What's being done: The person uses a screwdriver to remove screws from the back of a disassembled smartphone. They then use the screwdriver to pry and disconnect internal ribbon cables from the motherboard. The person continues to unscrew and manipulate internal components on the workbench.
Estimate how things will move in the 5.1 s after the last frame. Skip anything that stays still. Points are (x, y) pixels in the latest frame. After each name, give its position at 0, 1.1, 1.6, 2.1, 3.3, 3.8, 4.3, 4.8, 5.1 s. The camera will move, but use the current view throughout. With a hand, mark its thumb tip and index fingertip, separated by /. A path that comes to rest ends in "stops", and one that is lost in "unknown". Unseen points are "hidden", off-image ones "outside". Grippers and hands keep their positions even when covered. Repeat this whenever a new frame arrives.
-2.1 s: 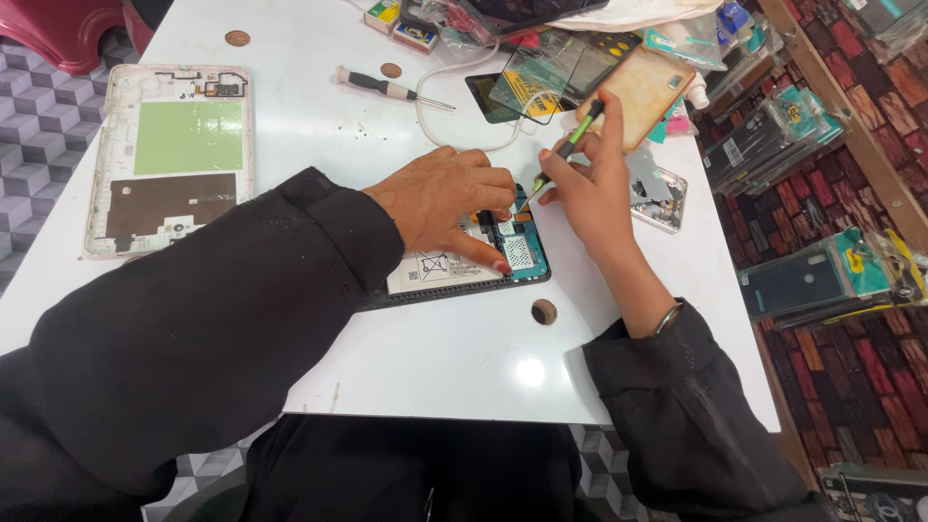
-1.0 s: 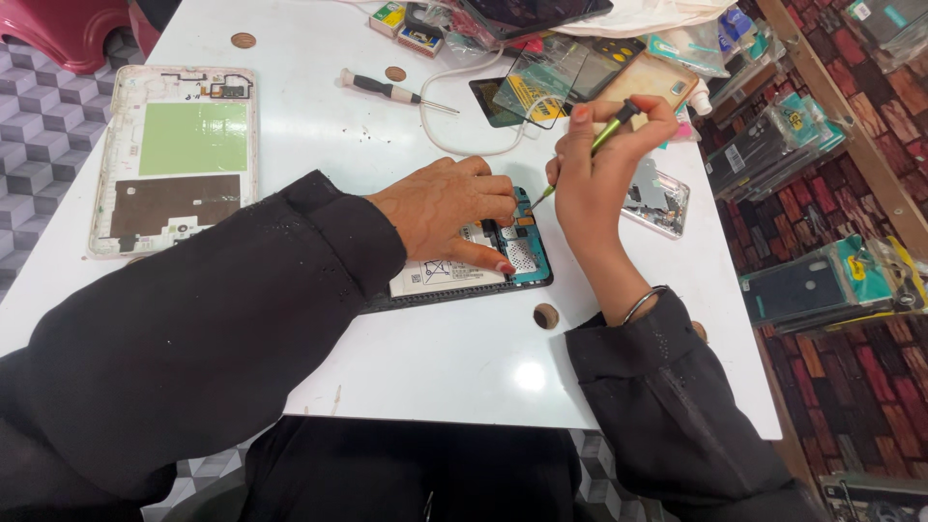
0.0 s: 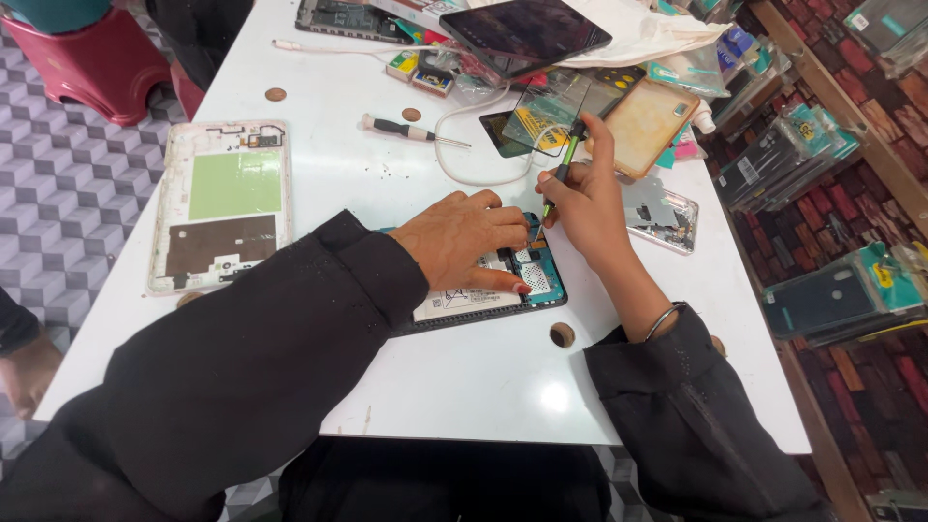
green and black screwdriver: (564, 170) (548, 185) (560, 178) (575, 173) (584, 171) (557, 54) (558, 46) (528, 65) (498, 85)
left hand: (522, 297)/(518, 250) (529, 303)/(525, 261) (522, 301)/(524, 253) (474, 238)/(475, 209) (464, 226)/(471, 185) (462, 219)/(459, 181) stops
right hand: (542, 177)/(585, 115) (537, 194)/(553, 131) (547, 186)/(567, 125) (560, 171)/(590, 118) (593, 153)/(608, 124) (559, 68)/(572, 2) (557, 57)/(574, 2) (508, 86)/(522, 65) (504, 70)/(497, 56)

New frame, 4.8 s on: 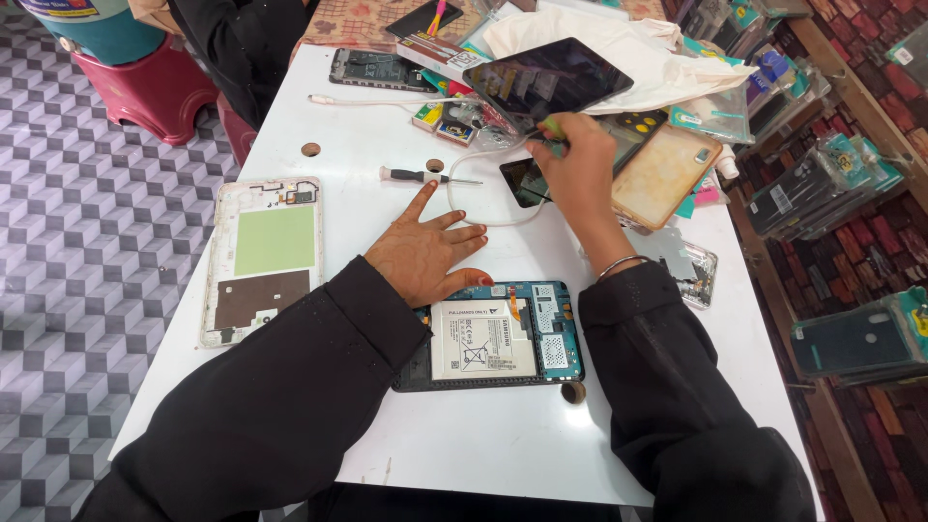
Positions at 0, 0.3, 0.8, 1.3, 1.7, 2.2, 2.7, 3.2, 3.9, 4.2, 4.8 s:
green and black screwdriver: (551, 129) (522, 150) (469, 182) (502, 176) (592, 222) (643, 222) (640, 231) (666, 207) (627, 205) (596, 232) (572, 252)
opened device with blue board and white battery: (484, 336) (484, 336) (484, 336) (484, 336) (486, 342) (483, 371) (501, 397) (515, 397) (498, 327) stops
black tablet with lit screen: (547, 83) (548, 81) (533, 100) (535, 106) (534, 115) stops
left hand: (486, 280)/(482, 237) (487, 281)/(482, 237) (486, 279)/(482, 235) (498, 334)/(499, 257) (512, 390)/(534, 299) (533, 401)/(533, 288) (538, 357)/(478, 299) (508, 443)/(551, 350) (520, 378)/(500, 294) (522, 375)/(531, 296) (520, 374)/(541, 306)
right hand: (531, 148)/(546, 129) (528, 136)/(521, 124) (474, 167)/(472, 159) (483, 161)/(496, 163) (583, 221)/(590, 211) (617, 205)/(614, 201) (655, 188)/(622, 217) (637, 186)/(646, 184) (630, 194)/(685, 150) (590, 225)/(621, 176) (564, 245)/(584, 196)

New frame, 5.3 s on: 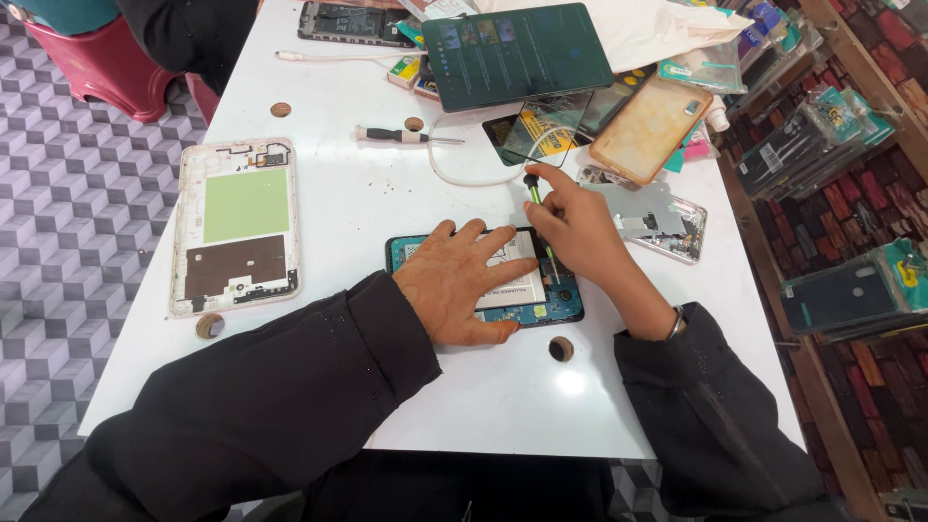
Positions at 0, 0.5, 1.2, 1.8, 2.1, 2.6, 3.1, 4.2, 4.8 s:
green and black screwdriver: (544, 223) (579, 188) (593, 169) (641, 207) (629, 212) (617, 215) (595, 219) (604, 207) (602, 214)
left hand: (507, 333)/(528, 265) (515, 333)/(555, 274) (513, 331)/(538, 278) (524, 336)/(556, 276) (525, 337)/(553, 283) (527, 335)/(554, 280) (528, 334)/(555, 279) (523, 314)/(553, 282) (531, 316)/(555, 285)
right hand: (529, 208)/(531, 169) (573, 164)/(590, 126) (591, 151)/(636, 110) (623, 214)/(691, 158) (606, 225)/(667, 162) (599, 228)/(653, 162) (590, 224)/(619, 173) (590, 220)/(642, 168) (588, 227)/(634, 167)

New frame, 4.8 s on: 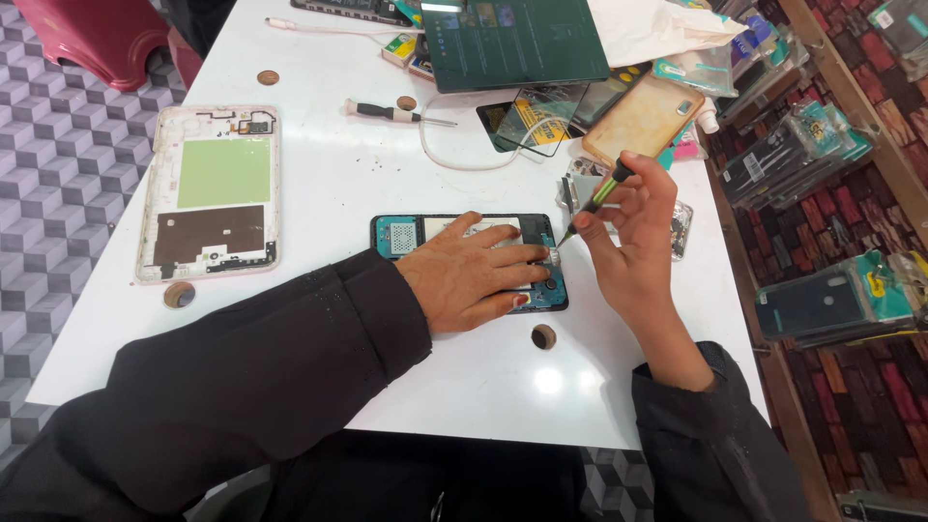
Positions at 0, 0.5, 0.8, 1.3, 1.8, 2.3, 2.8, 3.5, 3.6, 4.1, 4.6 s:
green and black screwdriver: (593, 203) (588, 204) (592, 205) (592, 205) (590, 205) (593, 205) (589, 208) (597, 197) (599, 199) (614, 204) (649, 197)
left hand: (517, 305)/(543, 274) (523, 304)/(543, 265) (521, 304)/(541, 266) (519, 304)/(539, 267) (519, 305)/(540, 267) (520, 303)/(541, 265) (521, 303)/(541, 270) (549, 264)/(552, 240) (548, 267)/(557, 244) (545, 269)/(556, 254) (547, 264)/(549, 256)
right hand: (578, 216)/(628, 155) (577, 217)/(621, 158) (587, 216)/(634, 163) (592, 216)/(631, 168) (589, 213)/(629, 167) (589, 213)/(632, 167) (587, 219)/(624, 169) (598, 210)/(634, 153) (592, 207)/(632, 156) (615, 210)/(662, 164) (651, 198)/(706, 170)

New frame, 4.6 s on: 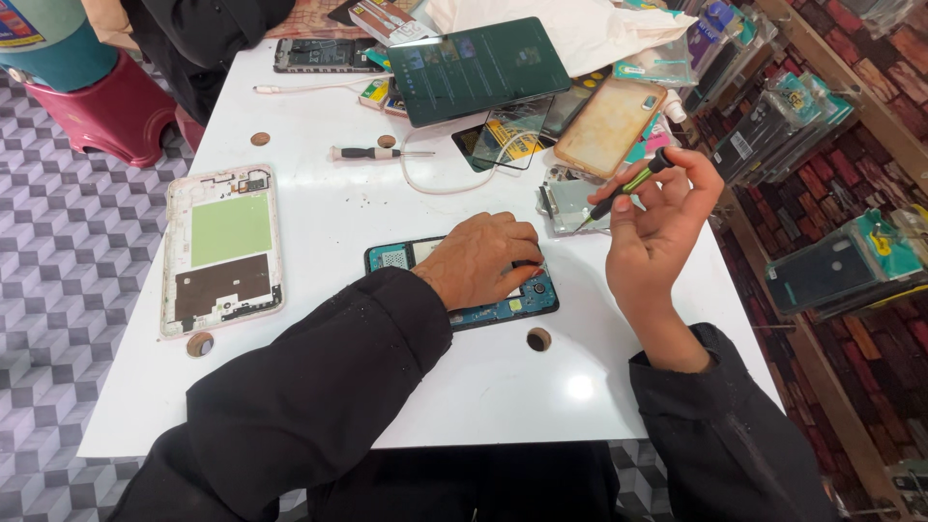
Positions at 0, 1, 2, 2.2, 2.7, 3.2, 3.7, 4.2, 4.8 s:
green and black screwdriver: (616, 196) (597, 204) (585, 209) (584, 210) (581, 210) (577, 212) (573, 216) (580, 214) (582, 213)
left hand: (533, 273)/(535, 265) (537, 277)/(539, 268) (538, 279)/(545, 266) (539, 278)/(543, 264) (538, 277)/(542, 264) (535, 276)/(542, 262) (534, 270)/(544, 262) (539, 257)/(551, 243) (541, 258)/(551, 243)
right hand: (619, 196)/(664, 162) (593, 204)/(630, 161) (583, 210)/(611, 167) (582, 211)/(608, 167) (580, 212)/(605, 168) (577, 215)/(600, 170) (573, 219)/(593, 173) (581, 214)/(604, 167) (580, 212)/(605, 167)

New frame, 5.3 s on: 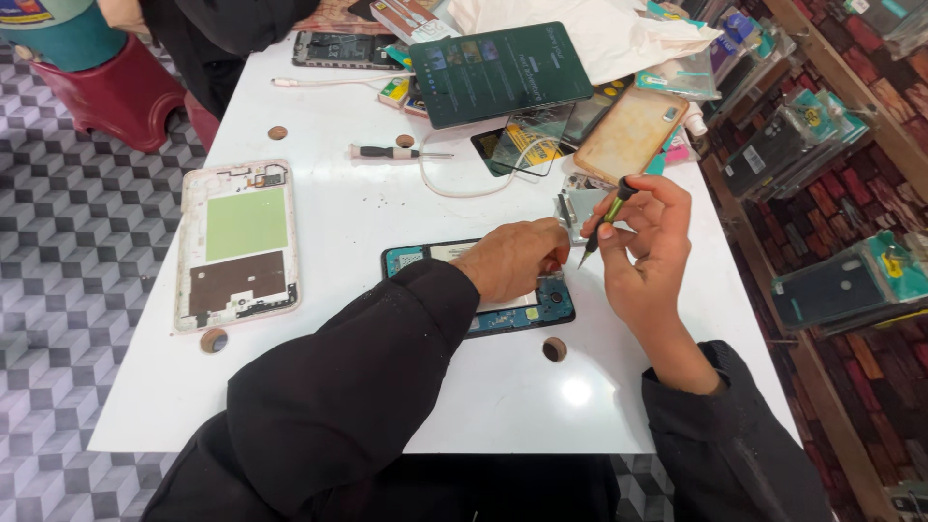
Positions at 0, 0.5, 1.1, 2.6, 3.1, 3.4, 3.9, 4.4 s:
green and black screwdriver: (603, 225) (597, 221) (604, 221) (618, 216) (591, 228) (579, 235) (582, 233) (590, 231)
left hand: (545, 271)/(555, 261) (544, 311)/(552, 274) (537, 338)/(555, 264) (542, 276)/(557, 272) (384, 171)/(377, 166) (352, 198)/(355, 193) (411, 198)/(401, 187) (542, 313)/(546, 283)
right hand: (599, 223)/(632, 179) (594, 221)/(628, 179) (580, 242)/(640, 175) (589, 235)/(659, 179) (568, 246)/(625, 186) (560, 252)/(609, 190) (563, 254)/(611, 188) (569, 247)/(621, 185)

